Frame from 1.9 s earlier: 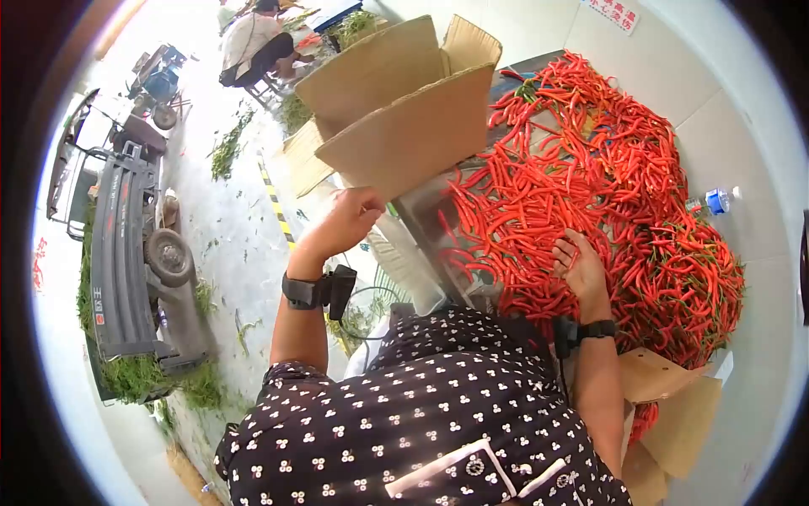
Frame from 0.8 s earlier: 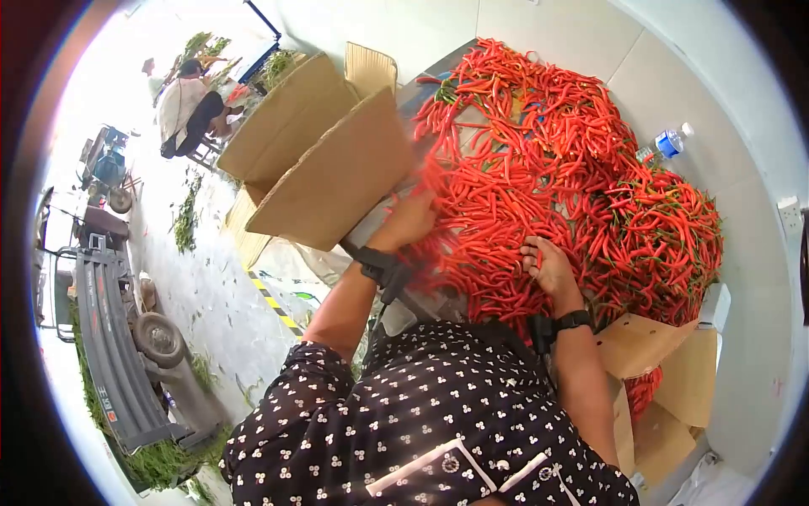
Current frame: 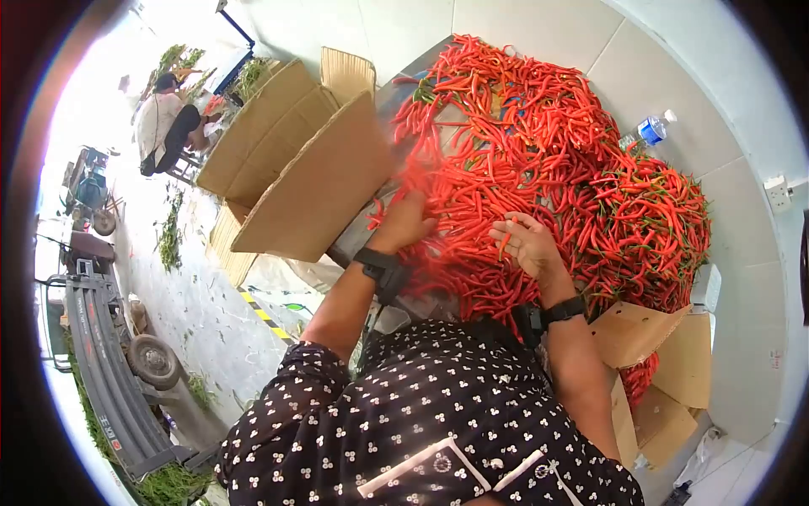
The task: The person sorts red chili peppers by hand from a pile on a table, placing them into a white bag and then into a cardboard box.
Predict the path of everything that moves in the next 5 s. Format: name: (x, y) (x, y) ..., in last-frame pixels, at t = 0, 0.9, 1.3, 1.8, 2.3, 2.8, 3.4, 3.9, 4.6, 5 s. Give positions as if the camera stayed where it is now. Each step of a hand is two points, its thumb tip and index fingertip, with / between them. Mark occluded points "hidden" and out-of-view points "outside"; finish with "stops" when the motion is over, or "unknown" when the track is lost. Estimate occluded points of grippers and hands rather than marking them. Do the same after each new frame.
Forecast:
bunch of red chili peppers: (504, 240) (506, 230) (504, 227) (507, 228) (517, 234) (510, 238) (510, 253) (518, 256) (522, 251) (535, 260)
left hand: (431, 216)/(422, 203) (490, 239)/(486, 244) (495, 239)/(494, 240) (495, 233)/(497, 236) (452, 209)/(454, 204) (467, 250)/(468, 242) (506, 245)/(507, 239) (463, 244)/(466, 239) (512, 225)/(513, 224) (492, 173)/(494, 168)
right hand: (510, 222)/(506, 215) (516, 213)/(515, 213) (517, 212)/(514, 213) (520, 214)/(515, 210) (526, 215)/(517, 213) (527, 215)/(508, 217) (515, 223)/(507, 222) (519, 229)/(513, 229) (526, 223)/(518, 225) (535, 231)/(530, 234)

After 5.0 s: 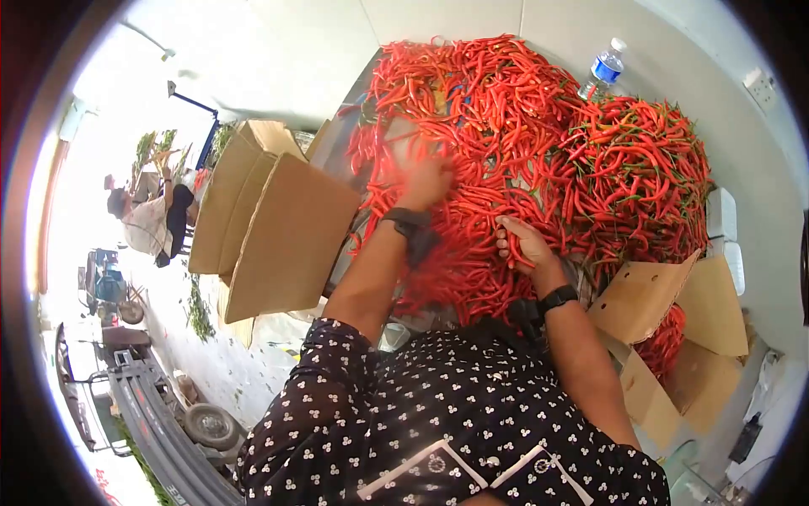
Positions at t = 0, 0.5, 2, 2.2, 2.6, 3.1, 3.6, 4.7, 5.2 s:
left hand: (449, 173)/(451, 167) (472, 195)/(470, 192) (399, 216)/(397, 212) (370, 219)/(369, 217) (386, 215)/(383, 208) (407, 223)/(417, 209) (393, 200)/(389, 194) (453, 253)/(457, 234) (377, 217)/(377, 213)

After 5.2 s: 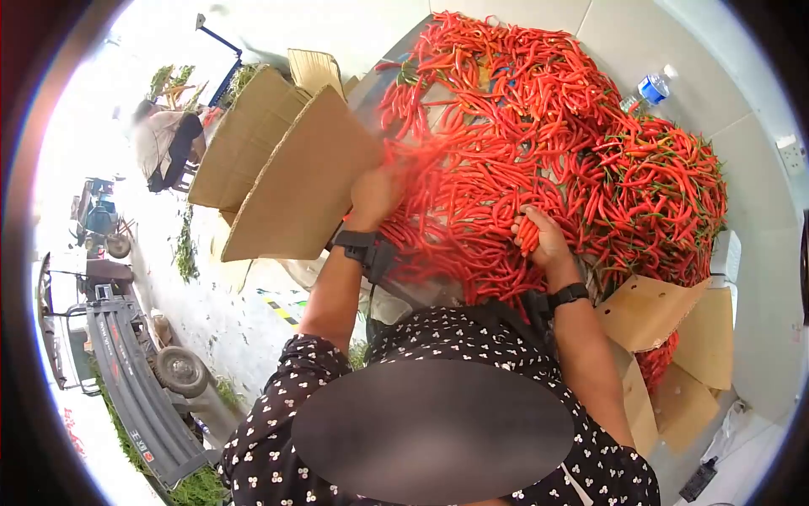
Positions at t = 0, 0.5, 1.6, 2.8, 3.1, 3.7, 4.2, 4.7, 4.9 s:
left hand: (403, 176)/(403, 172) (404, 181)/(404, 172) (424, 182)/(414, 178) (386, 183)/(380, 182) (408, 186)/(393, 184) (370, 193)/(366, 198) (407, 195)/(402, 186) (376, 193)/(373, 184) (355, 206)/(352, 197)

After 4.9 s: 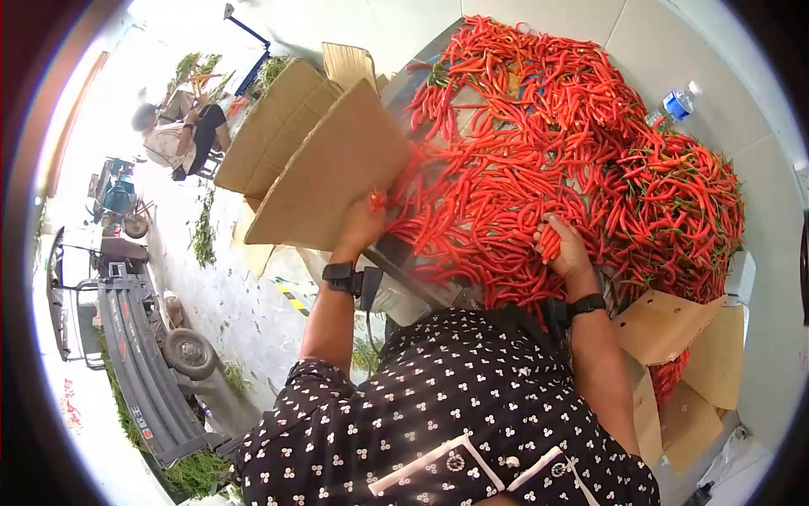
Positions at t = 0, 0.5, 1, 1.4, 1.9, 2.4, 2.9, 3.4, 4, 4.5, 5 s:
left hand: (381, 202)/(378, 193) (387, 203)/(383, 200) (435, 160)/(425, 156) (462, 157)/(460, 149) (491, 187)/(488, 181) (476, 162)/(469, 160) (497, 173)/(496, 172) (466, 154)/(471, 157) (523, 180)/(519, 176) (510, 174)/(505, 166) (511, 199)/(506, 184)

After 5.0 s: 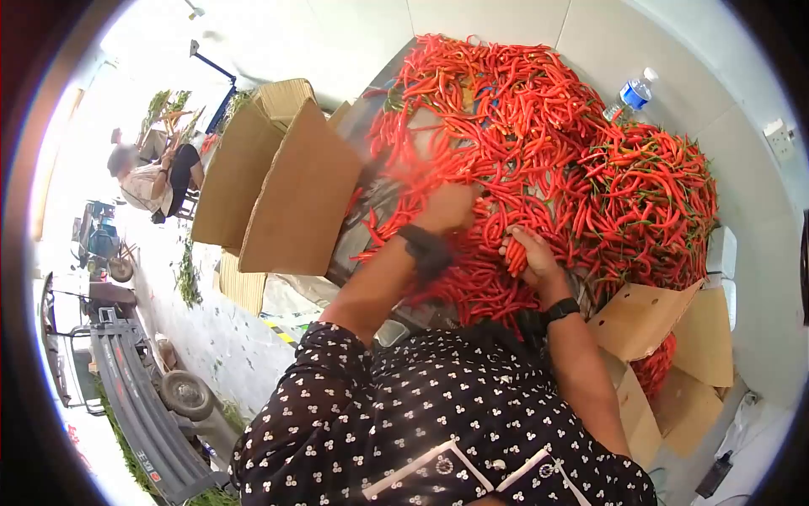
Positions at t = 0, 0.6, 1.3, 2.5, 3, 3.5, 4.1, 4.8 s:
bunch of red chili peppers: (516, 254) (516, 254) (515, 252) (345, 293) (312, 349) (339, 345) hidden hidden
handful of red chili peppers: hidden hidden hidden (336, 265) (297, 334) (334, 345) hidden hidden
left hand: (474, 216)/(467, 202) (473, 208)/(473, 202) (479, 213)/(477, 205) (305, 277)/(332, 269) (278, 342)/(289, 334) (285, 337)/(287, 328) (463, 318)/(460, 316) (456, 257)/(458, 249)
right hand: (516, 229)/(510, 230) (516, 229)/(509, 230) (515, 227)/(509, 226) (320, 280)/(316, 271) (290, 345)/(286, 344) (321, 306)/(325, 302) (497, 271)/(502, 286) (516, 252)/(515, 258)

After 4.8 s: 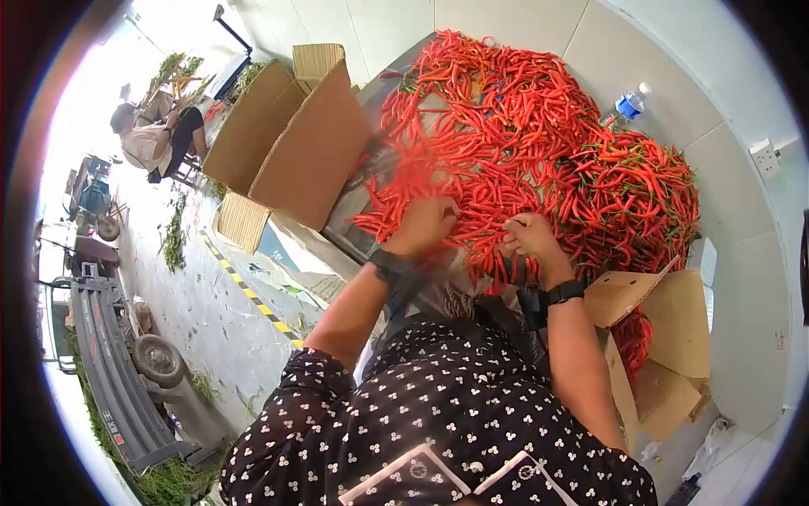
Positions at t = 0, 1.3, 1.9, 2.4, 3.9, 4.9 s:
red chili pepper: hidden hidden hidden hidden (513, 235) (519, 259)
left hand: (452, 220)/(454, 214) (461, 201)/(463, 197) (476, 247)/(478, 235) (444, 198)/(444, 200) (467, 220)/(466, 213) (400, 179)/(403, 173)
right hand: (507, 223)/(505, 230) (535, 255)/(536, 254) (503, 221)/(509, 212) (519, 230)/(522, 228) (511, 225)/(508, 223) (522, 218)/(514, 221)

